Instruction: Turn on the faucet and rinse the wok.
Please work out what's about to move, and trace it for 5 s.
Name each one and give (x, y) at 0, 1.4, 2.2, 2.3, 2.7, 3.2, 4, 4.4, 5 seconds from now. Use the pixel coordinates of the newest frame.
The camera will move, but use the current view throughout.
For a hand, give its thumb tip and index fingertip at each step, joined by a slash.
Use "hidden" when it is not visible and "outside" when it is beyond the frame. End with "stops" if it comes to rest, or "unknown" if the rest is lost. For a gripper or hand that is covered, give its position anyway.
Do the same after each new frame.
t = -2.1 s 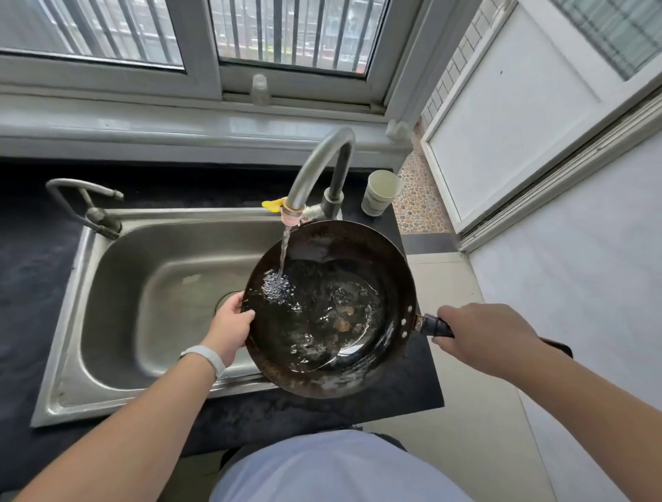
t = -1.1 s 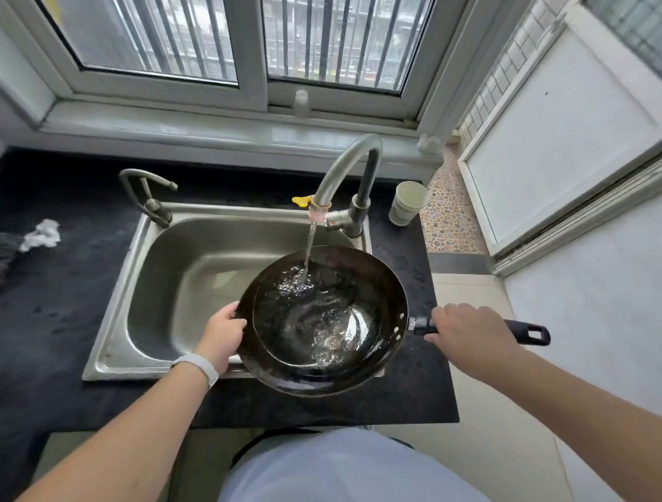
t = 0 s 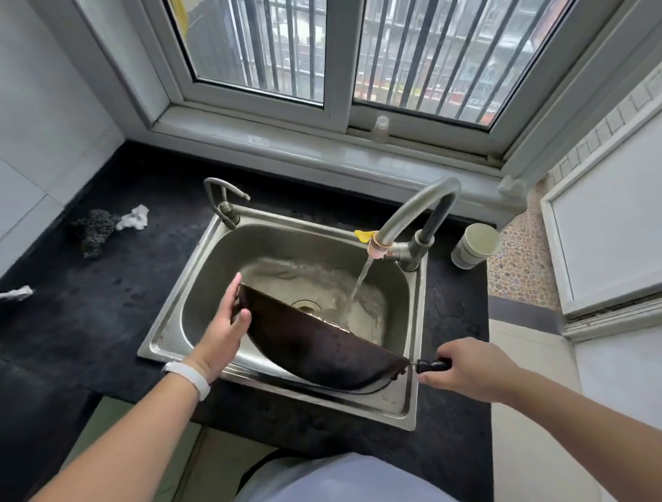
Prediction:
dark wok with black handle: (319, 342) (314, 307) (350, 304) (352, 303) (356, 302) (361, 296) (378, 297) (356, 307) (342, 295)
left hand: (252, 306)/(241, 272) (246, 270)/(252, 280) (290, 271)/(294, 268) (299, 279)/(286, 268) (314, 286)/(286, 266) (320, 283)/(284, 261) (336, 286)/(302, 260) (314, 286)/(285, 263) (288, 282)/(266, 268)
right hand: (416, 374)/(447, 378) (395, 331)/(426, 341) (430, 325)/(467, 336) (432, 325)/(468, 337) (444, 339)/(466, 339) (457, 333)/(467, 329) (471, 333)/(482, 329) (440, 345)/(457, 345) (420, 342)/(434, 347)

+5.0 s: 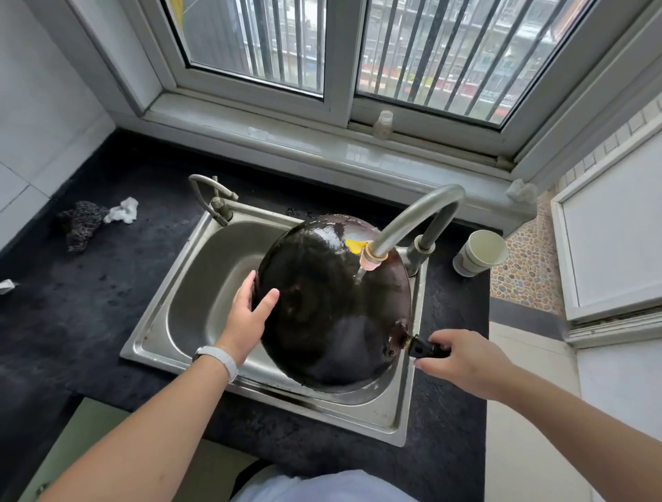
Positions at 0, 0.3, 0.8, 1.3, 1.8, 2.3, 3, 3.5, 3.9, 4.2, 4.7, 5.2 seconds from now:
dark wok with black handle: (333, 303) (330, 306) (321, 312) (339, 312) (359, 318) (358, 324) (327, 320) (301, 306) (293, 301) (283, 300) (263, 309) (292, 323)
left hand: (277, 288)/(256, 270) (254, 277)/(255, 275) (255, 287)/(243, 274) (272, 285)/(263, 268) (288, 288)/(280, 271) (290, 293)/(283, 275) (260, 290)/(255, 274) (235, 279)/(230, 263) (219, 273)/(223, 265) (214, 273)/(222, 268) (204, 278)/(213, 280) (238, 291)/(244, 284)
right hand: (413, 359)/(428, 365) (413, 353)/(429, 362) (413, 344)/(428, 348) (440, 353)/(456, 358) (460, 362)/(478, 370) (462, 372)/(475, 379) (424, 359)/(441, 365) (396, 338)/(409, 345) (383, 337)/(396, 344) (375, 347)/(386, 354) (358, 354)/(372, 360) (374, 381)/(384, 388)

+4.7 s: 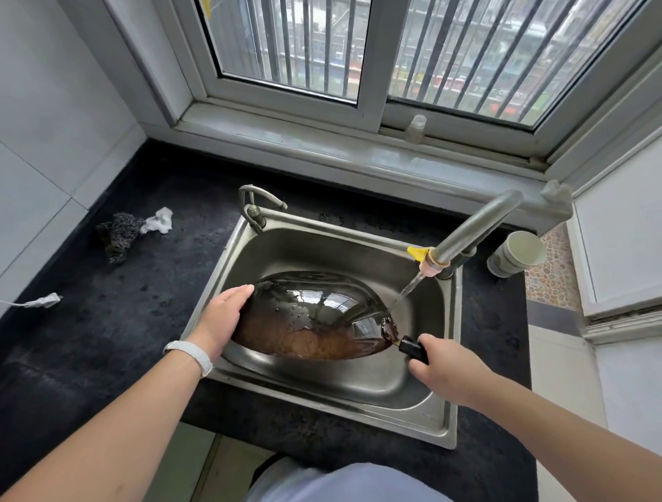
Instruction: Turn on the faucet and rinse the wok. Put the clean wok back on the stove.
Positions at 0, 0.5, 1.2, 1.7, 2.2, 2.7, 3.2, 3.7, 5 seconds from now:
dark wok with black handle: (311, 316) (338, 329) (362, 335) (372, 339) (375, 351) (374, 360) (364, 336) (334, 318) (293, 308)
metal faucet handle: hidden hidden (440, 259) (434, 258) (425, 257) stops
left hand: (251, 287)/(255, 288) (283, 298)/(285, 291) (373, 268)/(370, 248) (417, 263)/(420, 263) (422, 268)/(423, 259) (429, 263)/(431, 263) (338, 284)/(342, 277) (277, 301)/(277, 273) (216, 247)/(223, 253)
right hand: (410, 359)/(425, 364) (427, 385)/(436, 392) (462, 397)/(471, 404) (466, 395)/(478, 402) (467, 403)/(479, 408) (467, 411)/(478, 415) (455, 403)/(464, 411) (430, 419)/(436, 416) (412, 382)/(432, 395)

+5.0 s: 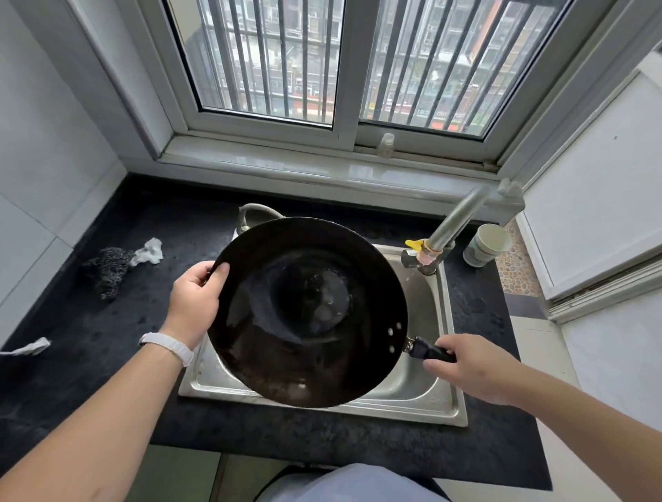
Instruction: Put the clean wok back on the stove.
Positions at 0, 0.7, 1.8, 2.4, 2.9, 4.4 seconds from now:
dark wok with black handle: (307, 312) (330, 340) outside hidden hidden hidden
left hand: (225, 265)/(232, 269) (228, 339)/(237, 328) outside unknown
right hand: (425, 362)/(445, 372) (467, 382)/(472, 384) outside outside unknown

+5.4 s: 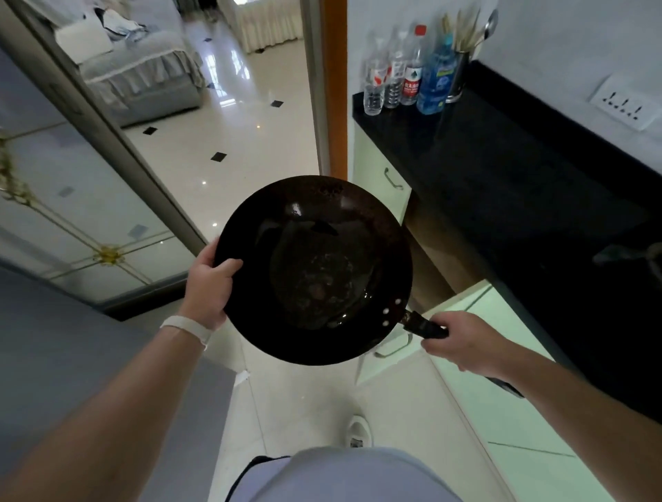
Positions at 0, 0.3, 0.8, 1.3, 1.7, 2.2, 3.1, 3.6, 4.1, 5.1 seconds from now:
dark wok with black handle: (313, 270) (320, 222) (324, 164) (389, 144) (458, 134) (509, 138) (542, 143) (541, 132) (538, 117) (538, 118)
left hand: (241, 263)/(241, 234) (263, 210)/(267, 185) (291, 142)/(301, 126) (365, 119)/(380, 101) (433, 108)/(448, 98) (488, 115)/(503, 108) (530, 120)/(544, 123) (491, 124)/(504, 122) (444, 124)/(454, 125) (458, 98)/(470, 94)
right hand: (428, 344)/(433, 347) (410, 298)/(414, 301) (359, 239)/(365, 246) (394, 223)/(395, 226) (458, 206)/(459, 211) (492, 200)/(492, 202) (496, 189)/(493, 193) (474, 166)/(471, 169) (458, 125)/(451, 125) (473, 107)/(492, 111)

